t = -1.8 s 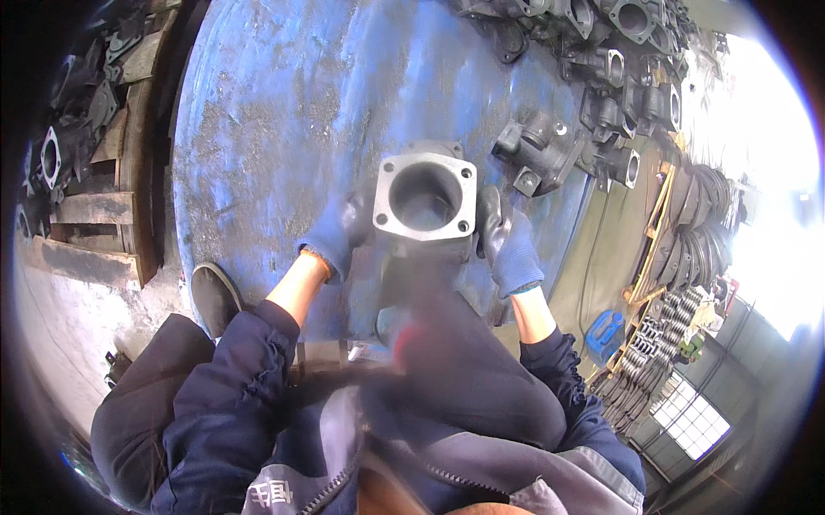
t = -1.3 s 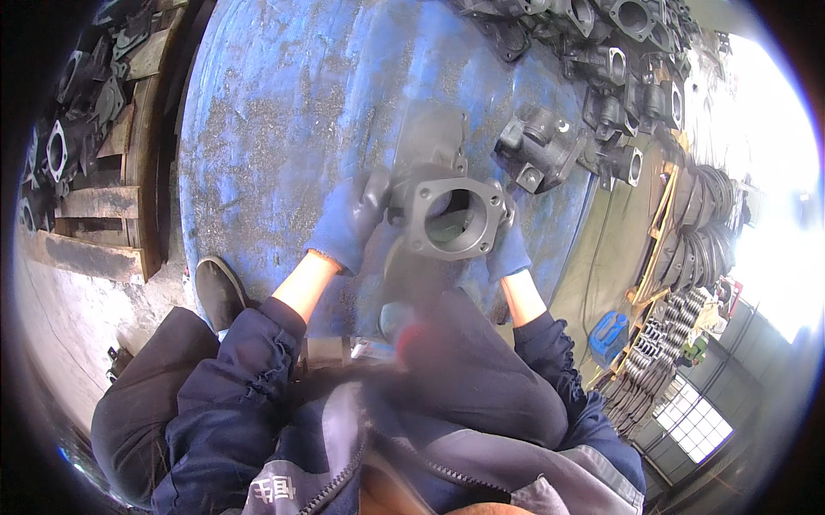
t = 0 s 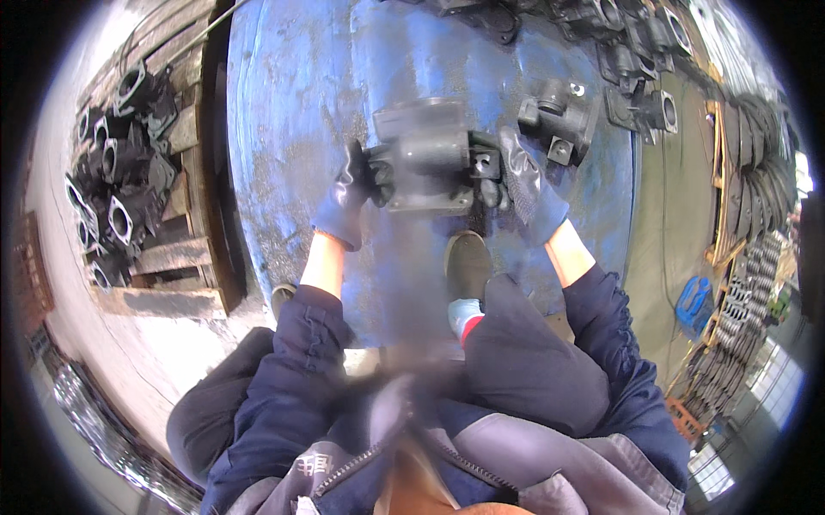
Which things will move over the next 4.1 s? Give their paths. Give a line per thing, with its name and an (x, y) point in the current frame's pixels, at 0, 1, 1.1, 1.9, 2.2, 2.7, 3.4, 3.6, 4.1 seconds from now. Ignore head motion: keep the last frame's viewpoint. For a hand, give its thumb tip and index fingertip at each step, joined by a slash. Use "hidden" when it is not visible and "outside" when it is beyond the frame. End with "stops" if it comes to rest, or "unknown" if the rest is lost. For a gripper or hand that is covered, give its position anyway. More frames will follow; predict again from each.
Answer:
dark cast-iron flanged housing: (428, 157) (387, 200) (388, 199) (422, 184) (429, 181) (396, 172) (367, 182) (362, 195) (362, 195)
left hand: (349, 139)/(387, 154) (395, 196)/(396, 179) (402, 202)/(399, 179) (352, 146)/(382, 167) (358, 134)/(380, 172) (349, 196)/(358, 177) (331, 190)/(333, 170) (332, 226)/(329, 211) (253, 194)/(254, 192)
right hand: (507, 131)/(481, 160) (402, 253)/(407, 183) (405, 259)/(408, 193) (481, 165)/(467, 159) (476, 162)/(464, 150) (443, 139)/(436, 138) (390, 189)/(391, 170) (433, 194)/(425, 187) (399, 288)/(414, 277)

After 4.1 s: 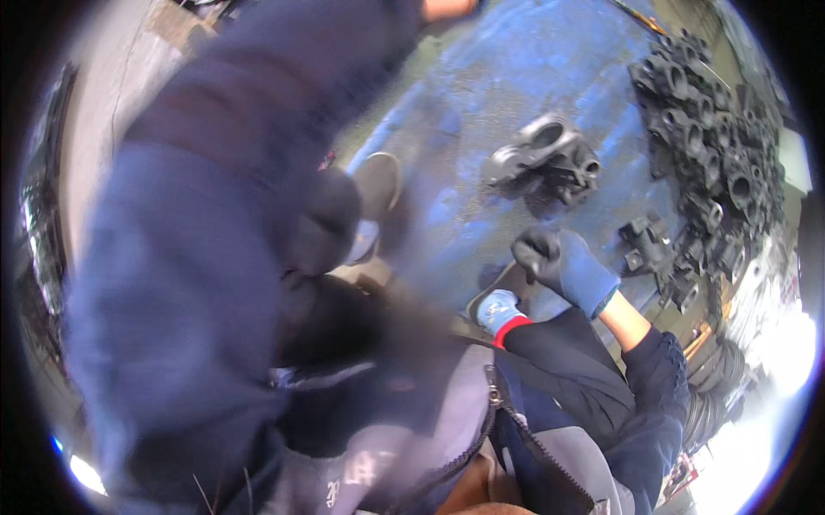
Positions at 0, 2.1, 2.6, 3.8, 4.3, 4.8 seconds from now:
dark cast-iron flanged housing: (548, 164) (548, 164) (558, 168) (579, 143) (574, 141) (570, 137)
steel hammer: hidden outside (644, 217) (627, 165) (599, 154) (601, 155)
left hand: (442, 74)/(439, 73) (468, 17)/outside (540, 146)/(532, 131) (572, 98)/(560, 114) (573, 124)/(554, 102) (568, 107)/(554, 110)
right hand: (522, 249)/(525, 251) (515, 66)/(533, 18) (641, 239)/(620, 225) (610, 176)/(594, 174) (592, 176)/(579, 169) (592, 175)/(580, 169)

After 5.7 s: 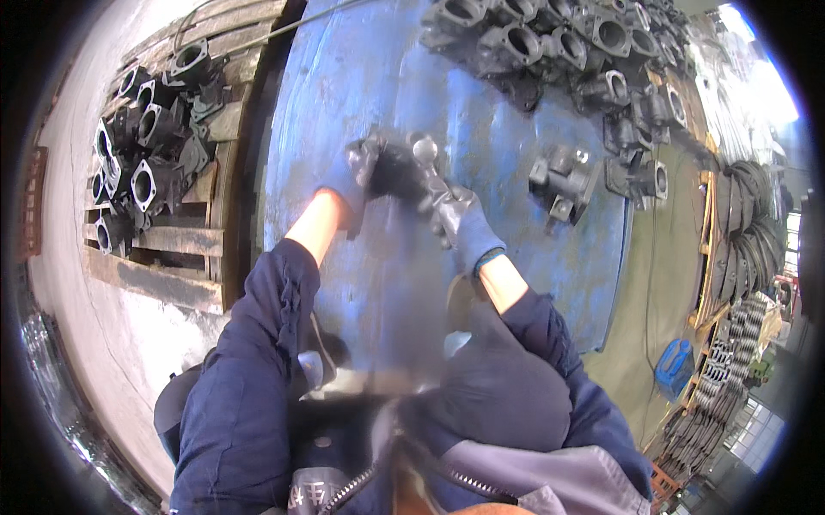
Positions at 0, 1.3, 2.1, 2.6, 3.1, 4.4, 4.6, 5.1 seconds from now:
dark cast-iron flanged housing: (394, 167) (399, 170) (395, 174) (383, 168) (372, 184) (192, 121) (195, 108) (208, 107)
steel hammer: (428, 165) (499, 99) (469, 109) (472, 193) hidden hidden hidden (477, 219)
left hand: (377, 146)/(378, 148) (370, 143)/(379, 152) (384, 148)/(386, 151) (370, 155)/(377, 162) (372, 160)/(382, 166) (224, 165)/(219, 148) (223, 157)/(216, 140) (224, 158)/(225, 142)
right hand: (436, 173)/(426, 198) (454, 85)/(430, 101) (399, 123)/(401, 122) (466, 193)/(469, 185) (419, 177)/(415, 174) (207, 105)/(199, 100) (213, 106)/(215, 102) (550, 201)/(555, 202)

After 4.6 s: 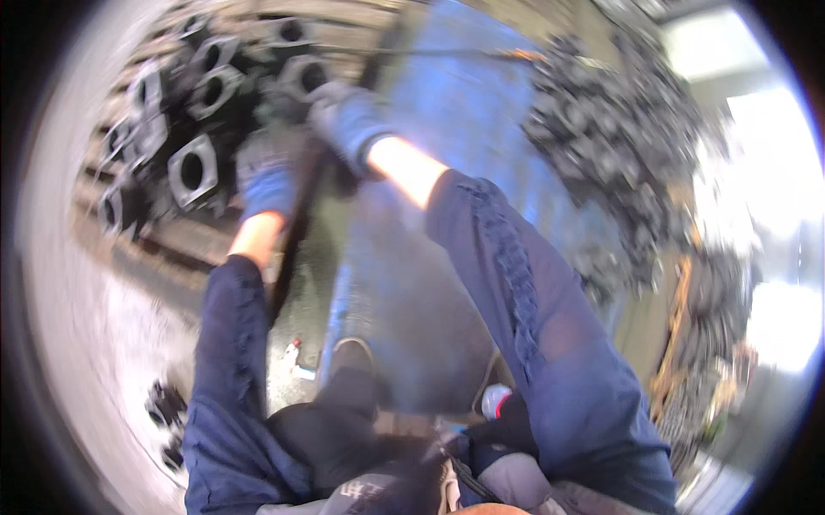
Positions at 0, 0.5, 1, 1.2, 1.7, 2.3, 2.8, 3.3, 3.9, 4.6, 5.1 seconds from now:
dark cast-iron flanged housing: (297, 103) (312, 111) stops
dark cast-iron flanged housing: (596, 277) (596, 277) (582, 265) (575, 282) (568, 304) (537, 288) (527, 289) (507, 290) (544, 325) (544, 327) (560, 315)
left hand: (290, 166)/(283, 142) (298, 170)/(300, 151) (507, 240)/(514, 227) (524, 277)/(537, 262) (558, 287)/(547, 272) (513, 328)/(518, 314) (529, 315)/(520, 310) (475, 274)/(464, 272) (493, 325)/(492, 318) (496, 328)/(494, 310) (529, 303)/(512, 289)
right hand: (317, 110)/(314, 104) (589, 290)/(588, 289) (582, 265)/(580, 263) (564, 286)/(566, 284) (550, 316)/(553, 304) (533, 312)/(528, 313) (523, 298)/(513, 299) (501, 322)/(514, 291) (576, 322)/(571, 323) (579, 314)/(568, 324) (573, 318)/(568, 317)

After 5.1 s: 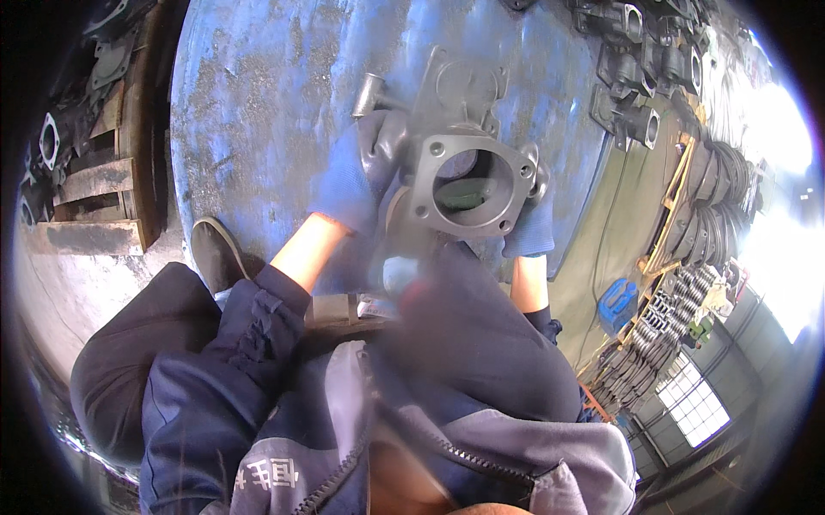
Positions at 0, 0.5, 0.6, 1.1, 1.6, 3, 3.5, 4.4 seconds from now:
dark cast-iron flanged housing: (464, 148) (458, 151) (458, 148) (470, 141) (460, 145) (406, 115) (356, 151) (368, 123)
left hand: (404, 129)/(390, 114) (402, 140)/(399, 121) (399, 133)/(398, 127) (408, 129)/(418, 107) (398, 146)/(411, 135) (318, 89)/(348, 88) (344, 121)/(355, 110) (332, 135)/(337, 114)
right hand: (512, 160)/(507, 160) (500, 175)/(516, 156) (498, 175)/(515, 152) (517, 154)/(512, 157) (505, 159)/(497, 145) (465, 161)/(481, 127) (363, 209)/(398, 150) (402, 138)/(409, 137)

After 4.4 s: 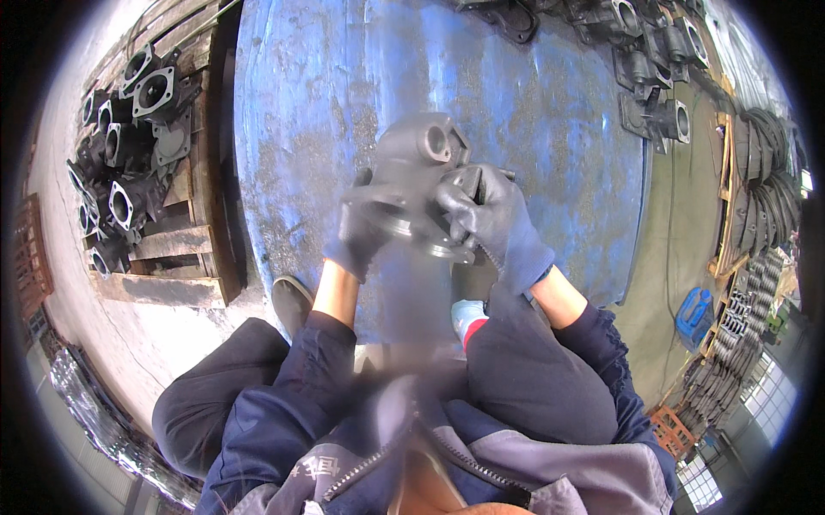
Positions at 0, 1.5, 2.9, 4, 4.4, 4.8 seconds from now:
dark cast-iron flanged housing: (415, 183) (376, 182) (352, 147) (366, 152) (350, 172) (150, 132)
steel hammer: (500, 173) (441, 160) (354, 139) (461, 137) stops
left hand: (388, 196)/(390, 177) (342, 160)/(322, 161) (302, 116)/(319, 130) (331, 120)/(323, 131) (325, 169)/(325, 163) (118, 155)/(123, 144)
right hand: (441, 194)/(450, 191) (433, 181)/(444, 167) (380, 145)/(382, 183) (383, 129)/(378, 130) (383, 167)/(381, 158) (429, 188)/(427, 178)

